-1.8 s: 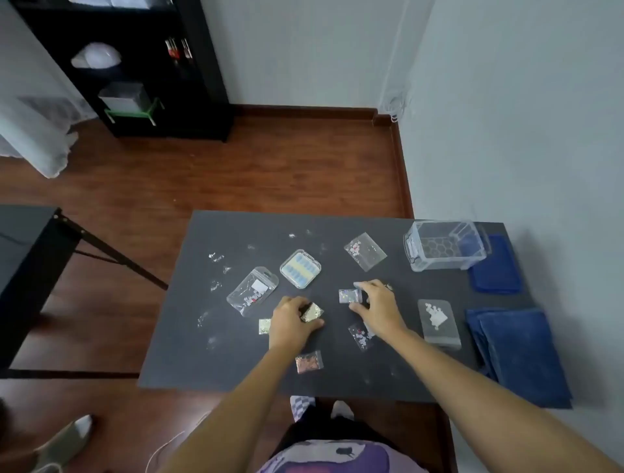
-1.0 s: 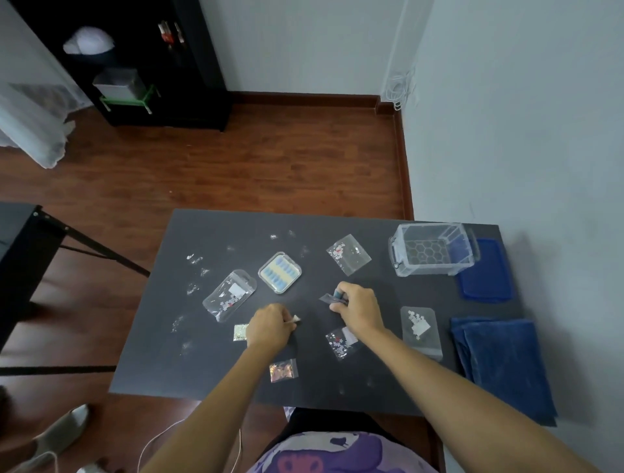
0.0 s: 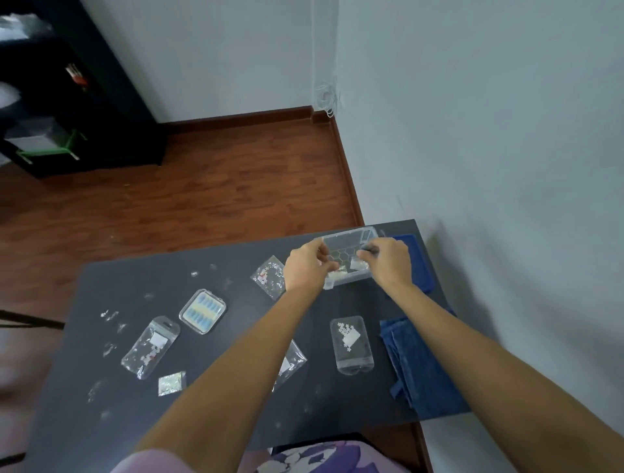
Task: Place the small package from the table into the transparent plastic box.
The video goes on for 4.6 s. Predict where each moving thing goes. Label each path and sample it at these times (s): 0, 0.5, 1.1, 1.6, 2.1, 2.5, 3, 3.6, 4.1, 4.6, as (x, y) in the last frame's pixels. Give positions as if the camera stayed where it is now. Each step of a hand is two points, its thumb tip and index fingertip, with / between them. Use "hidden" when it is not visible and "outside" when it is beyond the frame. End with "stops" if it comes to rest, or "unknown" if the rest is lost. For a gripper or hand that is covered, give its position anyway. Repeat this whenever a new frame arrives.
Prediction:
small case with blue and yellow contents: (202, 310) (205, 308) (208, 306) (200, 307) (272, 248) (347, 253) (342, 264) hidden hidden hidden
clear bag of pink rhinestones: (270, 276) (270, 276) (266, 276) (268, 273) (322, 233) (394, 234) (360, 246) hidden hidden hidden
clear hang-tab pouch of mixed gems: (150, 347) (150, 347) (150, 347) (150, 347) (150, 347) (150, 347) (150, 347) (150, 347) (157, 338) (157, 337)
left hand: (337, 265)/(327, 257) (232, 297)/(216, 287) (224, 321)/(193, 299) (201, 312)/(191, 306) (266, 257)/(268, 245) (337, 249)/(334, 245) (318, 248)/(328, 254) (196, 301)/(189, 285) (162, 352)/(151, 334) (139, 355)/(149, 332)
right hand: (358, 251)/(361, 252) (273, 264)/(275, 262) (271, 289)/(278, 270) (270, 295)/(282, 270) (341, 240)/(333, 239) (409, 241)/(407, 248) (373, 246)/(375, 246) (315, 271)/(315, 254) (281, 388)/(265, 342) (287, 380)/(269, 337)

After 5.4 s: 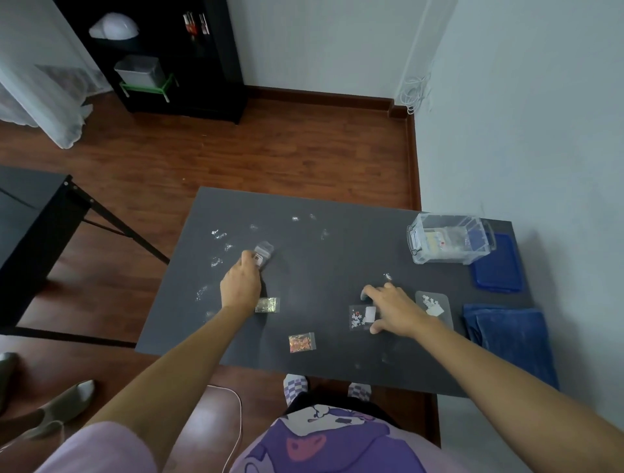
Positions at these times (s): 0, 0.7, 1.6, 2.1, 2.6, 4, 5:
clear hang-tab pouch of mixed gems: (260, 257) (434, 232) (447, 242) hidden hidden hidden hidden
labelled bag of dark rhinestones: (364, 316) (494, 244) (462, 235) hidden hidden hidden hidden
small pale gold sequin packet: (267, 305) (267, 305) (267, 305) (267, 305) (270, 305) (310, 333) hidden
small orange sequin packet: (301, 342) (301, 342) (301, 342) (301, 342) (301, 342) (312, 337) (449, 236)
clear pouch of white beads: (434, 309) (434, 309) (434, 309) (434, 309) (430, 312) (419, 289) (503, 221)
left hand: (246, 266)/(248, 264) (422, 225)/(428, 223) (420, 219)/(426, 210) (298, 275)/(297, 264) (270, 316)/(267, 293) (310, 346)/(300, 334) (449, 238)/(434, 228)
right hand: (370, 329)/(365, 300) (507, 253)/(496, 255) (483, 226)/(470, 222) (464, 254)/(462, 242) (416, 321)/(441, 300) (411, 291)/(419, 291) (501, 232)/(510, 236)

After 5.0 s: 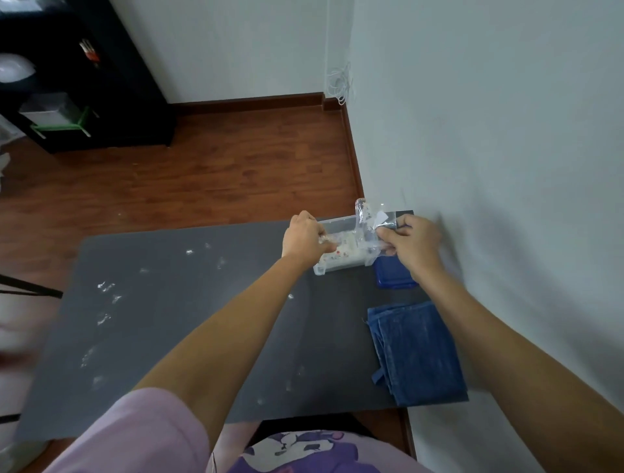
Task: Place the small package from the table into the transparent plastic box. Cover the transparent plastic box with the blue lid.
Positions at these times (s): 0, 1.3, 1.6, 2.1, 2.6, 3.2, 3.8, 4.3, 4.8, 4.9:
clear pouch of white beads: (373, 222) (343, 247) (343, 247) (343, 247) hidden hidden hidden hidden hidden hidden
transparent plastic box: (346, 245) (343, 244) (340, 244) (335, 245) (331, 248) (333, 248) (337, 248) (337, 248) (351, 241) (360, 238)
blue plastic lid: (394, 270) (397, 255) (395, 253) (410, 242) (337, 240) (333, 238) (336, 239) (336, 239) (353, 231) (361, 228)
left hand: (337, 245)/(323, 237) (307, 248)/(313, 252) (303, 253)/(309, 256) (299, 247)/(304, 248) (299, 224)/(307, 238) (307, 242)/(290, 235) (302, 251)/(308, 247) (301, 250)/(306, 245) (321, 242)/(320, 230) (331, 238)/(329, 227)
right hand: (379, 232)/(386, 236) (400, 269)/(416, 259) (373, 273)/(408, 255) (392, 270)/(426, 250) (358, 273)/(349, 219) (345, 263)/(342, 212) (350, 251)/(366, 245) (352, 246)/(377, 227) (373, 236)/(391, 218) (381, 233)/(398, 218)

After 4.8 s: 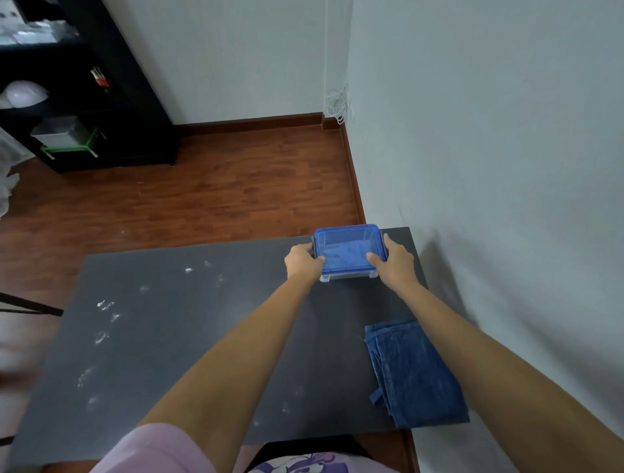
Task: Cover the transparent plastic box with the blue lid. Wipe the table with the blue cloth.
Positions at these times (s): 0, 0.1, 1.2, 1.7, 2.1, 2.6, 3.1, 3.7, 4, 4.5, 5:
transparent plastic box: (348, 257) (356, 255) (384, 244) stops
blue plastic lid: (349, 248) (357, 245) (382, 235) stops
folded blue cloth: (415, 374) (415, 374) (415, 374) (328, 382) (233, 436) (339, 339) (198, 406) (301, 337) (252, 269) (185, 392) (226, 300)
left hand: (318, 259)/(317, 247) (327, 255)/(326, 244) (246, 271)/(236, 259) (49, 421)/(23, 419) (49, 421)/(21, 424) (45, 423)/(32, 432) (43, 424)/(28, 430) (40, 414)/(37, 424) (36, 416)/(33, 421) (35, 415)/(33, 419) (36, 411)/(34, 421)
right hand: (368, 252)/(387, 235) (377, 250)/(394, 235) (397, 307)/(429, 296) (268, 379)/(313, 343) (183, 469)/(181, 427) (304, 326)/(328, 304) (146, 444)/(152, 399) (259, 333)/(288, 301) (214, 274)/(243, 242) (145, 441)/(125, 408) (192, 313)/(197, 280)

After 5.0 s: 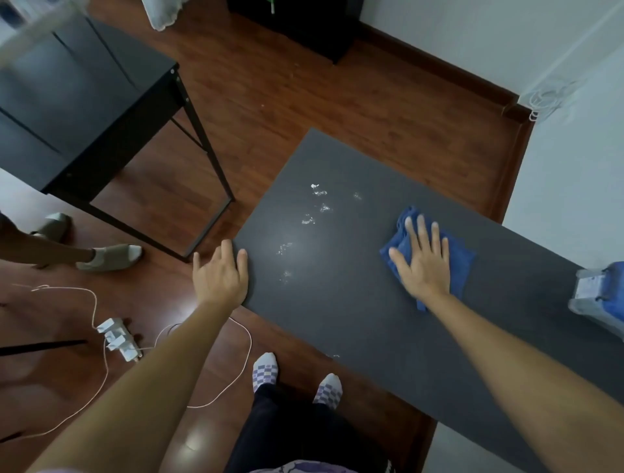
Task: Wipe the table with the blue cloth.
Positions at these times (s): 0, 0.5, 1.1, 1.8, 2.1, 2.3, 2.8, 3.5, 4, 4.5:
folded blue cloth: (427, 258) (311, 248) (431, 411) (496, 384) (478, 357) (398, 316) (582, 437) (587, 451) (437, 328) (473, 267)
left hand: (237, 252)/(228, 257) (235, 252)/(232, 252) (238, 251)/(230, 250) (292, 266)/(279, 248) (292, 264)/(277, 243) (291, 265)/(279, 241) (292, 265)/(278, 243) (292, 264)/(279, 241) (293, 265)/(280, 241) (277, 249)/(267, 223)
right hand: (394, 251)/(412, 222) (283, 267)/(275, 234) (396, 451)/(377, 409) (572, 397)/(589, 379) (449, 328)/(482, 315) (359, 310)/(386, 276) (555, 398)/(587, 398) (557, 415)/(593, 410) (400, 319)/(427, 290) (449, 240)/(479, 240)

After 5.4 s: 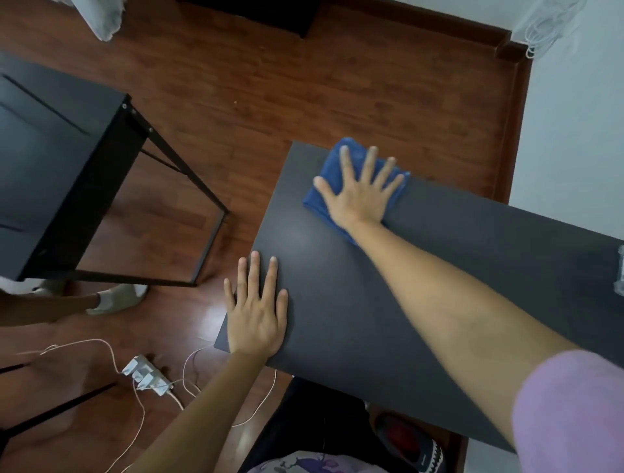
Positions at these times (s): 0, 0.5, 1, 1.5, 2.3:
folded blue cloth: (356, 188) (429, 221) (326, 291) (359, 283) outside
left hand: (279, 291)/(269, 261) (280, 290)/(269, 260) (256, 303)/(237, 278) (246, 313)/(231, 286) (409, 308)/(387, 277)
right hand: (319, 179)/(348, 155) (397, 204)/(427, 182) (286, 302)/(298, 257) (320, 286)/(340, 247) (587, 386)/(611, 357)

